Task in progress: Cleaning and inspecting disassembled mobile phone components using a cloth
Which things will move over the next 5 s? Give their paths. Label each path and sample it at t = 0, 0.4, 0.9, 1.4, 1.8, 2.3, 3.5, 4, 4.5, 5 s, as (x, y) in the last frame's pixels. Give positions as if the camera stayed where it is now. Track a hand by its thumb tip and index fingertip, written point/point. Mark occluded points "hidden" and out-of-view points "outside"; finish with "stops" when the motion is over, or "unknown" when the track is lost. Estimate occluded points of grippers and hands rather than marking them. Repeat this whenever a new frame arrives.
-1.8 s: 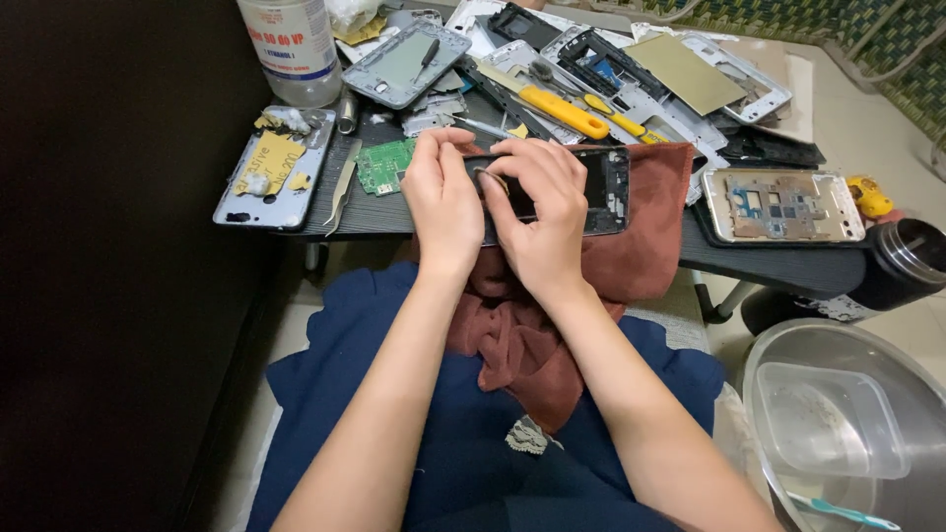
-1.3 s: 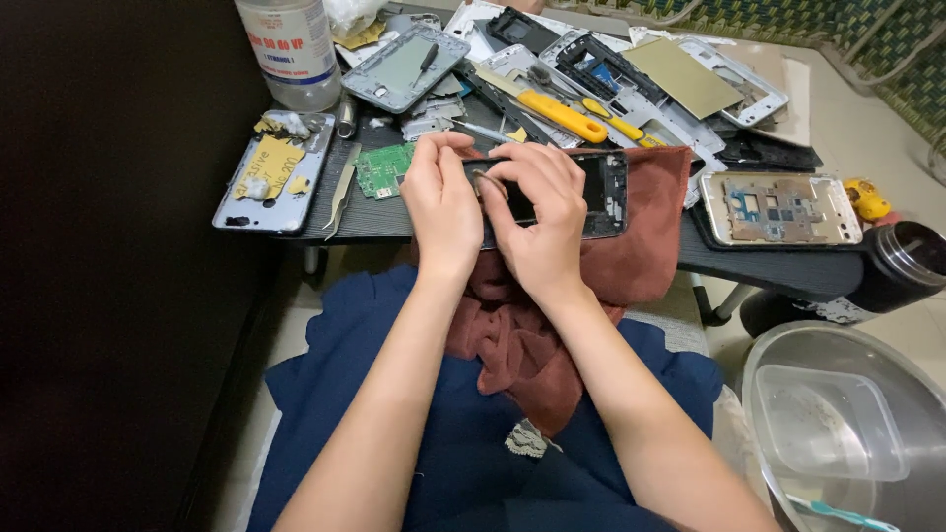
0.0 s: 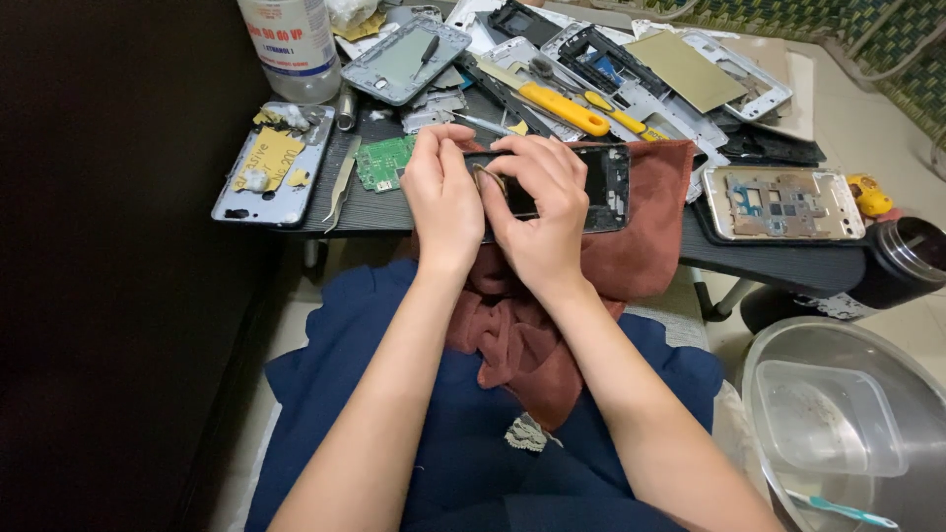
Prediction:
black phone frame: (532, 194) (531, 194) (531, 193) (515, 185) (504, 182) stops
small yellow cleaning scrap: (494, 177) (491, 154) (484, 173) (514, 130) (521, 136) (530, 153) (598, 137) (581, 135) (589, 136) (588, 139)
left hand: (441, 143)/(471, 137) (439, 142)/(468, 136) (440, 144)/(468, 137) (421, 138)/(443, 128) (466, 143)/(447, 136) (465, 138)/(448, 143) (470, 142)/(452, 146) stops
right hand: (483, 172)/(487, 176) (485, 151)/(485, 155) (472, 167)/(475, 167) (506, 135)/(517, 142) (534, 140)/(534, 132) (541, 151)/(544, 148) (594, 136)/(599, 126) (595, 137)/(603, 120) (591, 140)/(601, 142) (594, 144)/(599, 147)

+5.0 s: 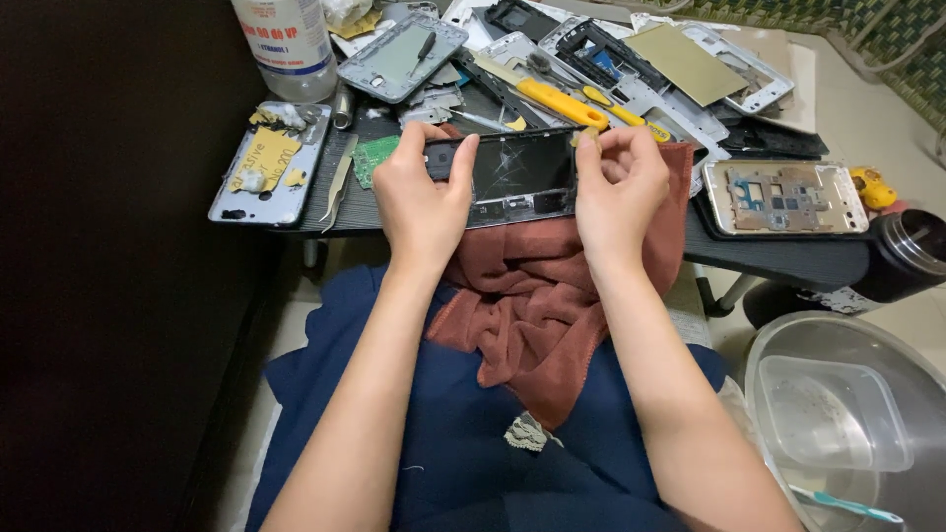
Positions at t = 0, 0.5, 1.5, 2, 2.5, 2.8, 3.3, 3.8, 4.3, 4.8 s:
right hand: (591, 140)/(597, 143) (587, 139)/(592, 143) (590, 140)/(596, 142) (589, 141)/(595, 146) (578, 142)/(586, 145) (581, 141)/(590, 144) (589, 140)/(595, 141) (602, 139)/(609, 142) stops

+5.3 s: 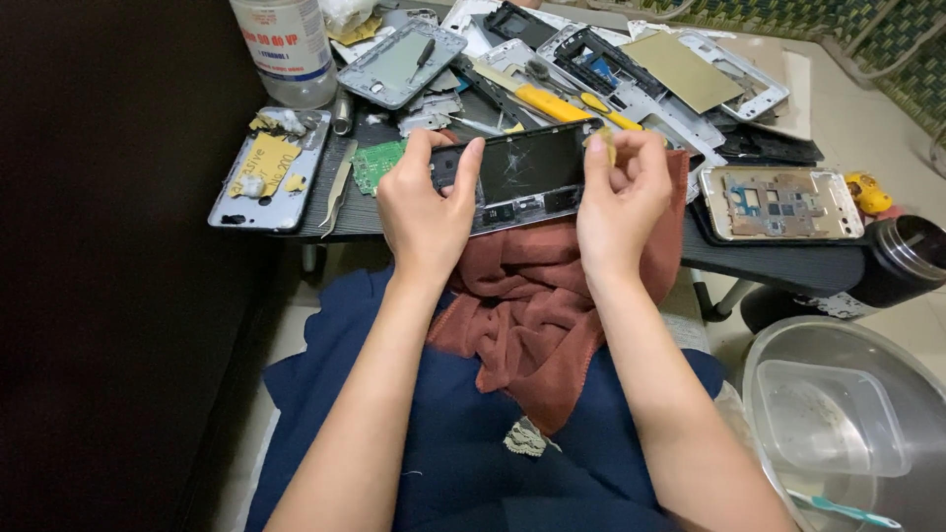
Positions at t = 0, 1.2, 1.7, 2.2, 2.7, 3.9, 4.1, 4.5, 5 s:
black phone frame: (516, 179) (498, 163) stops
small yellow cleaning scrap: (605, 142) (586, 146) (584, 145) (587, 145) (592, 147) (592, 148) (603, 149) (600, 149) (591, 147)
left hand: (476, 144)/(451, 154) (444, 129)/(430, 154) stops
right hand: (604, 137)/(614, 137) (591, 146)/(596, 147) (584, 144)/(588, 146) (587, 145)/(592, 149) (590, 145)/(593, 148) (595, 147)/(595, 151) (601, 146)/(601, 148) (598, 146)/(599, 147) (588, 144)/(593, 148)

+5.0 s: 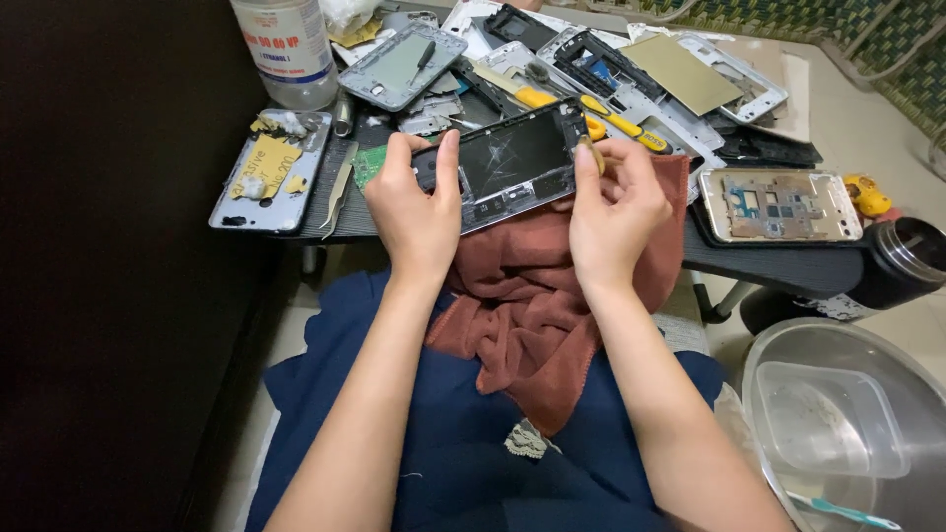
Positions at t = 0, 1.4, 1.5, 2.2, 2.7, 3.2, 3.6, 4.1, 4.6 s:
small yellow cleaning scrap: (591, 149) (588, 154) (590, 154) (586, 163) (590, 170) (597, 161) (589, 168) (599, 173) (605, 164)
right hand: (588, 147)/(593, 150) (587, 153)/(588, 156) (591, 153)/(592, 155) (588, 161)/(590, 166) (594, 173)/(599, 173) (598, 171)/(602, 168) (601, 174)/(605, 171) (597, 174)/(605, 177) (612, 166)/(613, 174)

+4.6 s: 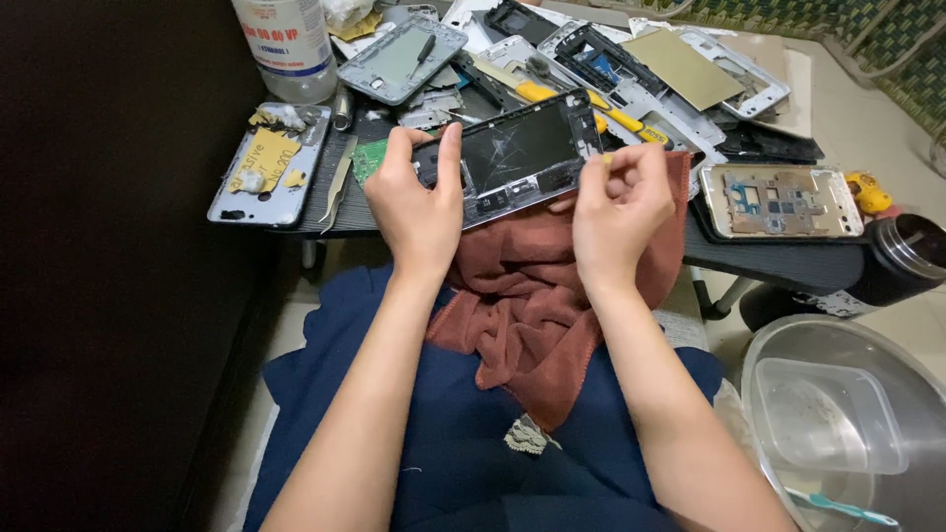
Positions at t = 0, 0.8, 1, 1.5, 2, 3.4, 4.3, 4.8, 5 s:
small yellow cleaning scrap: (606, 158) (610, 152) (602, 155) (589, 151) (585, 158) (602, 156) (612, 151) (600, 153) (595, 154)
right hand: (613, 160)/(614, 168) (609, 154)/(609, 165) (609, 158)/(608, 174) (593, 154)/(596, 163) (586, 163)/(583, 176) (603, 159)/(594, 173) (607, 155)/(605, 167) (598, 156)/(592, 169) (597, 157)/(591, 170)

